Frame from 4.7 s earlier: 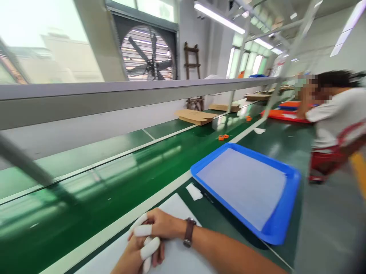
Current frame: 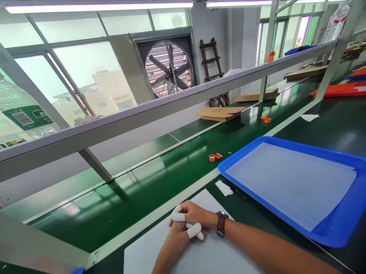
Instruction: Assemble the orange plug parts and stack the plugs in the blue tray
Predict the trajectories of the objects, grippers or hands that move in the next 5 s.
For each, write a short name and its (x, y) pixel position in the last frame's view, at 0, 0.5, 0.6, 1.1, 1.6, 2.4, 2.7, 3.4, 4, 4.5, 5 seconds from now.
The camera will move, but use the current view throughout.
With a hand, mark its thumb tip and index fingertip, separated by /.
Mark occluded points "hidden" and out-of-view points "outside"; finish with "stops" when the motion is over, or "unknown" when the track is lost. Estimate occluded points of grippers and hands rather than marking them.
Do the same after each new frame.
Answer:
orange plug housing: (212, 158) (212, 158) (212, 158) (212, 158) (212, 158) (182, 239) outside (149, 267) (162, 255) (166, 251) (169, 250)
orange plug insert with prongs: (219, 156) (219, 156) (219, 156) (219, 156) (219, 156) (183, 217) (167, 235) (166, 255) (173, 240) (173, 244) (174, 244)

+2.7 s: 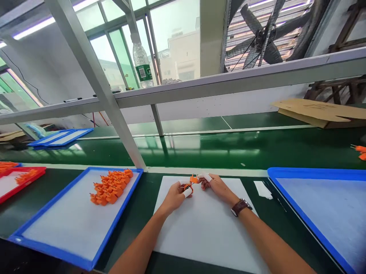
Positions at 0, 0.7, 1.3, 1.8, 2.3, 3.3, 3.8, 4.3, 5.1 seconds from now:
orange plug housing: (186, 188) (182, 183) (192, 183) (194, 184) (196, 184) (109, 197) (113, 200) hidden hidden
orange plug insert with prongs: (194, 180) (191, 187) (198, 184) (197, 186) (198, 186) (114, 194) (114, 198) hidden hidden
left hand: (193, 189)/(193, 184) (187, 188)/(188, 181) (193, 194)/(193, 182) (191, 195)/(193, 185) (193, 193)/(196, 184) (118, 193)/(109, 190) (119, 201)/(117, 194) (123, 186)/(127, 179) (199, 177)/(201, 174)
right hand: (203, 173)/(197, 178) (194, 192)/(192, 186) (198, 188)/(196, 184) (198, 190)/(196, 188) (198, 189)/(196, 188) (200, 187)/(199, 193) (200, 190)/(198, 193) (199, 189)/(198, 193) (200, 183)/(200, 190)

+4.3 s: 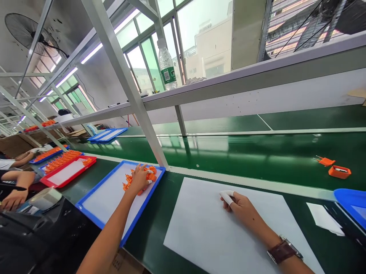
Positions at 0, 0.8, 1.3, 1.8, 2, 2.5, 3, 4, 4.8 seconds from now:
orange plug housing: (340, 172) (340, 172) (340, 172) (340, 172) (340, 172) (340, 172) outside (290, 176) (221, 170)
orange plug insert with prongs: (326, 161) (326, 161) (326, 161) (326, 161) (326, 161) (326, 161) outside (344, 169) (225, 168)
left hand: (148, 180)/(151, 174) (224, 184)/(226, 180) (229, 184)/(228, 182) (229, 184)/(229, 182) (230, 183)/(228, 182) (232, 178)/(230, 179) (269, 166)/(258, 163) (218, 192)/(216, 184) (217, 199)/(219, 188)
right hand: (224, 197)/(222, 201) (225, 190)/(225, 198) (227, 198)/(223, 198) (229, 197)/(225, 197) (228, 197)/(224, 197) (234, 190)/(233, 193) (234, 195)/(234, 194) (226, 193)/(223, 189) (223, 197)/(221, 194)

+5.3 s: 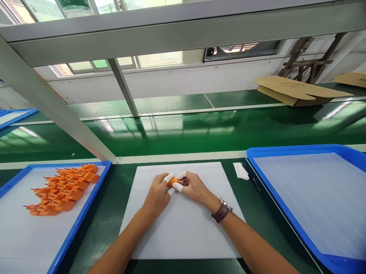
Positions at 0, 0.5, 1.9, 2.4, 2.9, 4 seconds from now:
orange plug housing: (172, 182) (181, 182) (177, 183) (45, 219) (56, 211) hidden
orange plug insert with prongs: (176, 180) (189, 180) (176, 184) (42, 216) (53, 208) hidden
left hand: (172, 186)/(175, 173) (171, 184)/(172, 173) (169, 181)/(166, 172) (85, 187)/(81, 184) (81, 198)/(74, 187) (193, 179)/(189, 179)
right hand: (175, 183)/(176, 182) (176, 181)/(175, 176) (183, 168)/(179, 175) (180, 175)/(179, 182) (178, 178)/(178, 184) (186, 166)/(178, 169)

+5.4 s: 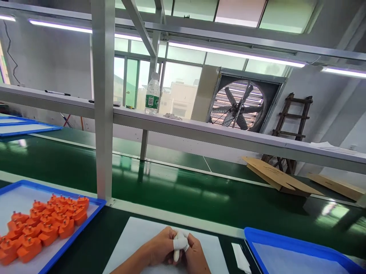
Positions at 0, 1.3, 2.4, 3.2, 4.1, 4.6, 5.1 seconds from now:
left hand: (189, 242)/(181, 258) (189, 250)/(183, 262) (193, 248)/(183, 263) (191, 255)/(188, 255) (186, 222)/(189, 243) (186, 229)/(181, 247) (186, 261)/(178, 249)
right hand: (177, 236)/(173, 239) (180, 245)/(176, 245) (184, 247)/(186, 252) (186, 227)/(180, 232) (188, 227)/(189, 242) (187, 228)/(182, 242) (183, 236)/(182, 248)

